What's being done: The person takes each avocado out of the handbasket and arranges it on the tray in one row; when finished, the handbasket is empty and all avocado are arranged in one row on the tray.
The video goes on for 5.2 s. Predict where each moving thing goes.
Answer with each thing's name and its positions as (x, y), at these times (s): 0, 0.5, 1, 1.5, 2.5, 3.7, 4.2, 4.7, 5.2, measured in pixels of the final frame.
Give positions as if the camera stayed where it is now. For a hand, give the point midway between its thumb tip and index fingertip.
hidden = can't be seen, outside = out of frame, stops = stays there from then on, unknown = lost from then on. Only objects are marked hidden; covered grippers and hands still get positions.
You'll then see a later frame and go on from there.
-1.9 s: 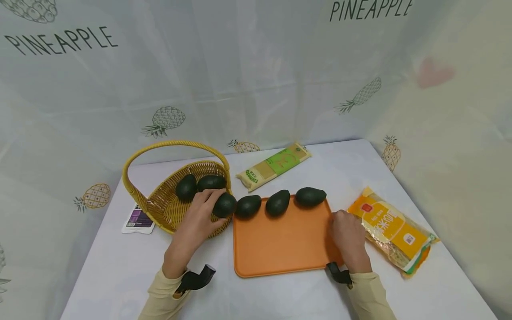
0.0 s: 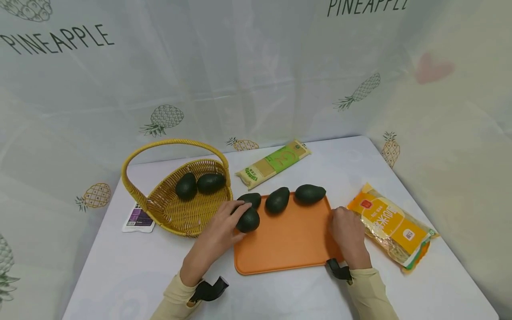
dark green avocado: (247, 220) (251, 227) (252, 232) (252, 235) (255, 237) (256, 225) stops
left hand: (249, 223) (253, 229) (253, 235) (255, 239) (254, 240) (240, 226) (220, 211) (210, 206) (198, 193)

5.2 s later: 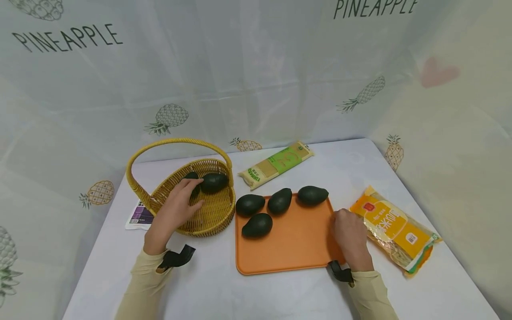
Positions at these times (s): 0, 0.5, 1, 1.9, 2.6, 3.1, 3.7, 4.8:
left hand: (201, 193) (200, 188) (198, 185) (199, 182) (195, 183) (195, 185) stops

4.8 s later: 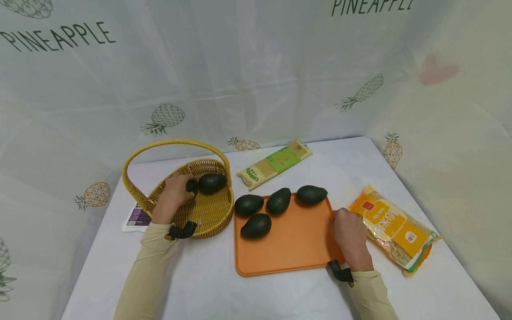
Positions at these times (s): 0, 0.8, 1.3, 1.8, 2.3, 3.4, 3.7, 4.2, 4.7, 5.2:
dark green avocado: (190, 186) (188, 184) (192, 187) (195, 189) (200, 192) (211, 196) (214, 196) (221, 195) (227, 195) (233, 196)
left hand: (193, 188) (192, 187) (196, 190) (200, 192) (205, 195) (217, 201) (220, 201) (226, 203) (231, 205) (238, 207)

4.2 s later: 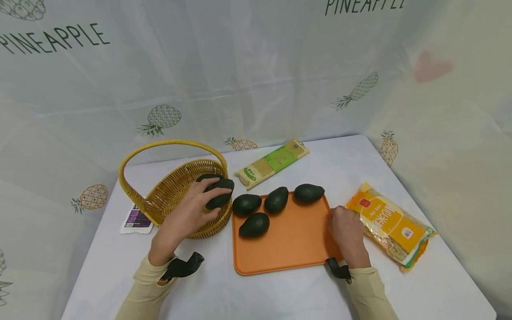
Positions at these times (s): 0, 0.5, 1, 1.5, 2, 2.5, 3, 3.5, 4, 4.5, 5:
dark green avocado: (218, 195) (224, 195) (230, 196) (237, 197) (242, 199) (246, 200) (251, 200) (257, 202) (266, 206) (272, 210) (278, 213)
left hand: (224, 203) (229, 205) (235, 206) (242, 208) (246, 210) (250, 211) (257, 211) (263, 213) (272, 219) (276, 222) (282, 227)

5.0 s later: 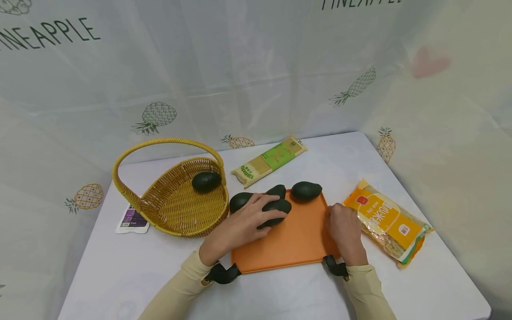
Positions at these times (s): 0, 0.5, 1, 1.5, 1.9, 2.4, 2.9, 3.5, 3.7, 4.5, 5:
dark green avocado: (275, 212) (280, 214) (280, 215) (281, 217) (281, 218) (281, 219) (280, 222) (279, 225) stops
left hand: (280, 226) (284, 227) (284, 228) (285, 230) (286, 232) (286, 232) (285, 235) (285, 238) (285, 238) (284, 236) (268, 227)

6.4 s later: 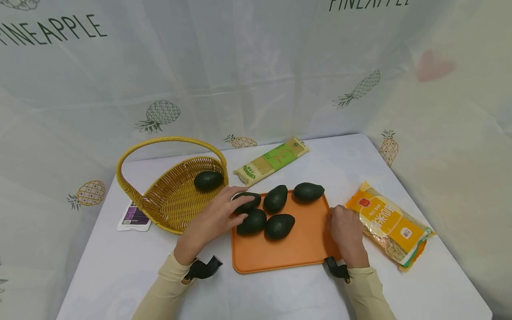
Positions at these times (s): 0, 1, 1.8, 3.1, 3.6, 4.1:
left hand: (251, 211) (233, 202) (221, 192) (210, 182) stops

